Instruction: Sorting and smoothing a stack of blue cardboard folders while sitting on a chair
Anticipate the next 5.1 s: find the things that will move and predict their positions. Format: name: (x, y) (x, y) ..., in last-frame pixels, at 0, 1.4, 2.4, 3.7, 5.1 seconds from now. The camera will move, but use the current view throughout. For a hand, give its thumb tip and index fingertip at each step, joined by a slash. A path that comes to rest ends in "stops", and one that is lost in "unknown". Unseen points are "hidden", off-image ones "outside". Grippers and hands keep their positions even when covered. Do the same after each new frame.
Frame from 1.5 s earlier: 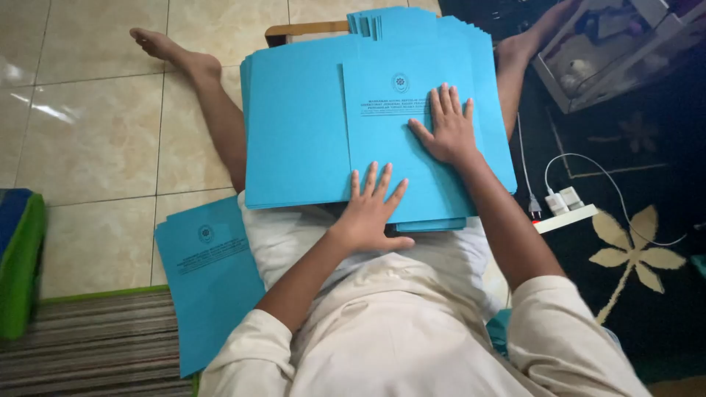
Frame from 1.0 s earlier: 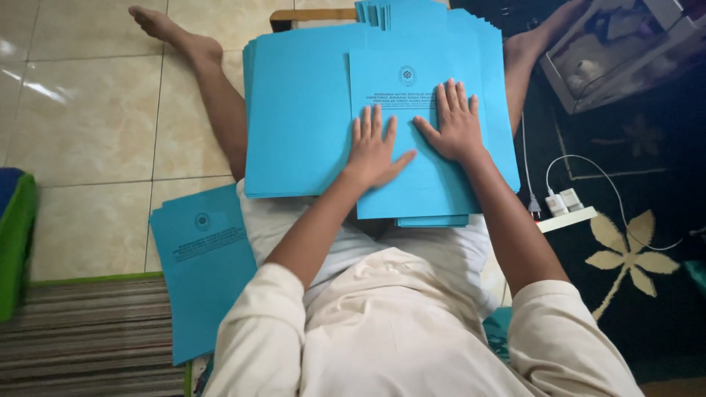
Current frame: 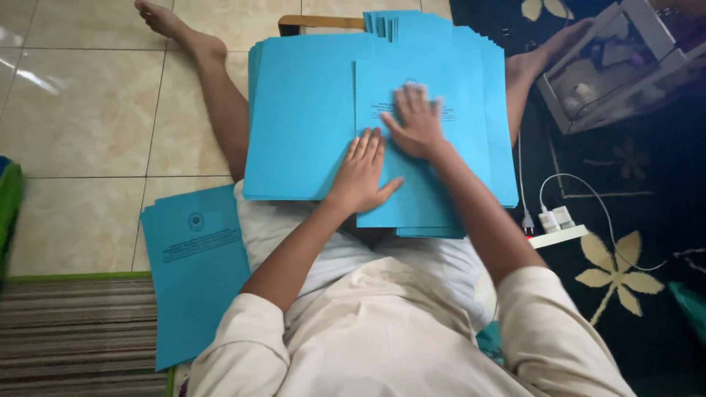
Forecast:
blue cardboard folder: (417, 143) (415, 141) (413, 136) (428, 135) (201, 272)
left hand: (403, 179)/(383, 136) (381, 143)/(381, 148) (426, 221)/(401, 175) (410, 182)/(390, 142) (166, 311)/(153, 297)
right hand: (384, 116)/(396, 88) (338, 190)/(361, 159) (425, 172)/(452, 146) (413, 190)/(456, 166) (421, 240)/(424, 195)

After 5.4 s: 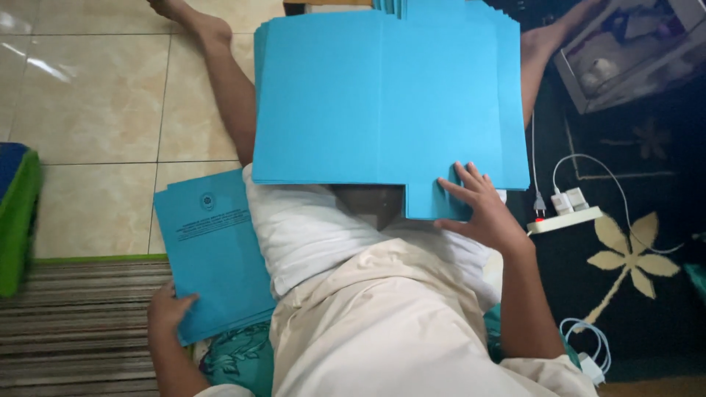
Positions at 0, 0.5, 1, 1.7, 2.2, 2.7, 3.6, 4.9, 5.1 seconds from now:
blue cardboard folder: (386, 99) (391, 100) (389, 101) (383, 75) (383, 75) (385, 76) (383, 80) (369, 103) (367, 101)
left hand: (198, 294)/(181, 282) (284, 216)/(277, 185) (394, 185)/(387, 148) (386, 153)/(383, 128) (470, 196)/(465, 147) (423, 192)/(415, 141) (435, 182)/(432, 141) (391, 186)/(391, 166) (390, 185)/(390, 166)
right hand: (438, 225)/(436, 179) (444, 209)/(439, 195) (435, 215)/(440, 172) (446, 169)/(447, 145) (452, 154)/(475, 114) (414, 161)/(431, 127) (441, 166)/(450, 141) (470, 167)/(501, 155) (475, 169)/(477, 157)

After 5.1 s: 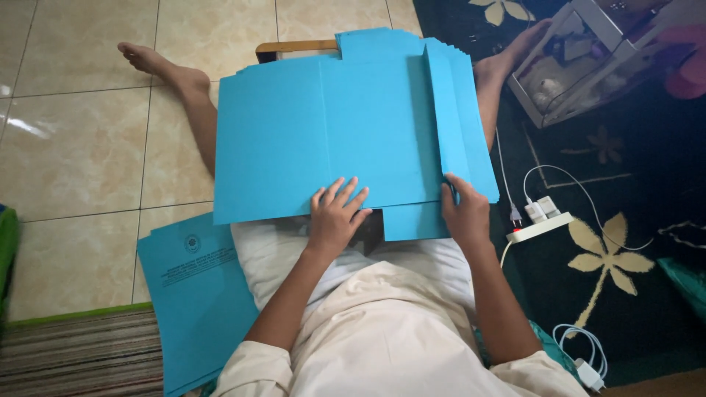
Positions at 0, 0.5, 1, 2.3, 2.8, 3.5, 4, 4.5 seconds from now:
blue cardboard folder: (340, 135) (338, 150) (333, 152) (339, 153) (339, 153) (334, 151) stops
left hand: (369, 211)/(367, 192) (359, 230)/(360, 214) (358, 228)/(358, 214) (447, 131)/(432, 106) (445, 132)/(433, 107) (443, 161)/(435, 141) (425, 211)/(428, 180) (425, 209)/(426, 178)
right hand: (446, 188)/(446, 177) (420, 221)/(431, 211) (407, 208)/(424, 178) (408, 235)/(432, 201) (416, 235)/(435, 204) (422, 200)/(429, 178) (423, 183)/(427, 166) (394, 84)/(417, 67)

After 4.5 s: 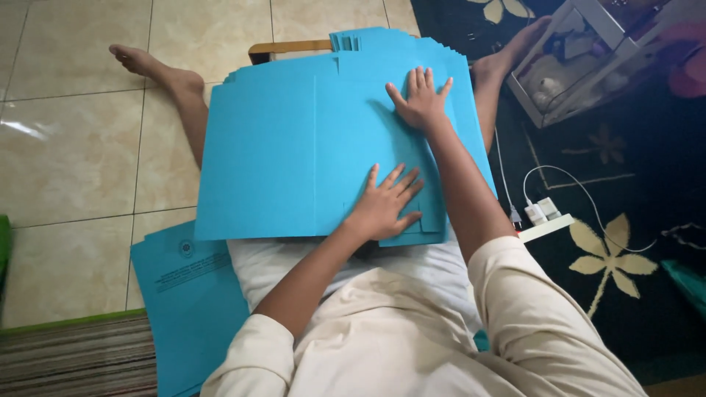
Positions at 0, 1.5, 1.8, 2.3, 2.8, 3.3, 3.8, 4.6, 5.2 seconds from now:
blue cardboard folder: (324, 154) (325, 157) (324, 158) (325, 161) (340, 181) (338, 223) (338, 220) stops
left hand: (421, 214)/(422, 182) (419, 209)/(422, 181) (421, 197)/(423, 172) (429, 117)/(424, 97) (390, 123)/(381, 91) (370, 180)/(354, 156) (364, 138)/(341, 102) (385, 161)/(359, 120) (374, 179)/(356, 128)
right hand: (388, 86)/(412, 68) (429, 237)/(436, 224) (423, 208)/(428, 190) (426, 210)/(429, 192) (437, 209)/(452, 225) (419, 141)/(421, 126) (420, 144)/(420, 121) (424, 152)/(403, 141) (354, 154)/(368, 118)

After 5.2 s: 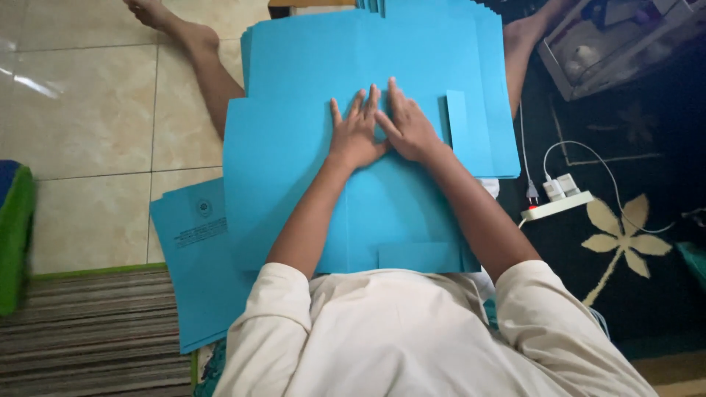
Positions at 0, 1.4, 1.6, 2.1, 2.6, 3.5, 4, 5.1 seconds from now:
blue cardboard folder: (351, 182) (347, 184) (344, 165) (402, 131) (408, 130) (407, 129) (404, 129) (401, 128)
left hand: (391, 144)/(376, 89) (226, 234)/(220, 216) (186, 244)/(201, 190) (374, 223)/(398, 179) (401, 222)/(399, 173) (389, 75)/(363, 45) (389, 164)/(370, 122) (389, 162)/(371, 123)
right hand: (373, 117)/(389, 78) (419, 129)/(437, 100) (419, 113)/(435, 87) (477, 71)/(480, 52) (409, 123)/(431, 91) (413, 123)/(434, 86) (379, 112)/(388, 79) (417, 165)/(438, 130)

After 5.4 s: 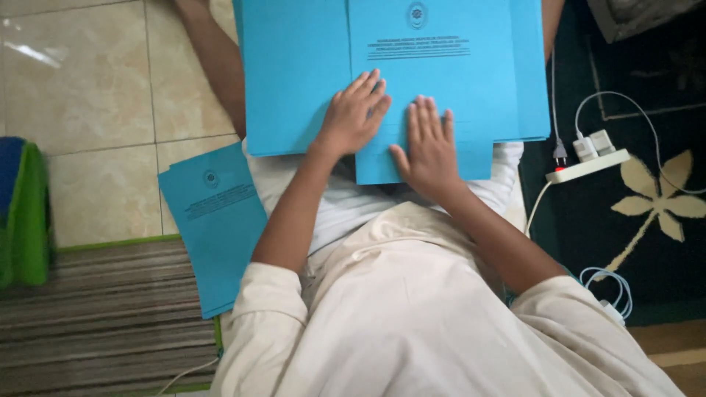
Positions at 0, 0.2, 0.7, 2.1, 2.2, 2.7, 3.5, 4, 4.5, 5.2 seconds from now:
blue cardboard folder: (421, 82) (421, 81) (423, 76) (426, 71) (425, 72) (423, 78) (427, 73) (426, 73) (426, 74) (302, 135)
left hand: (389, 101)/(386, 84) (376, 71)/(383, 89) (393, 114)/(383, 79) (410, 33)/outside (414, 66)/(381, 18) (417, 112)/(388, 59) (419, 115)/(389, 62) (419, 115)/(390, 62) (409, 120)/(374, 71) (292, 196)/(238, 173)
right hand: (391, 146)/(411, 106) (348, 139)/(366, 97) (442, 89)/(463, 53) (439, 88)/(464, 52) (440, 87)/(465, 53) (368, 30)/outside (452, 91)/(480, 56) (461, 147)/(487, 114) (483, 157)/(497, 139) (376, 211)/(372, 181)

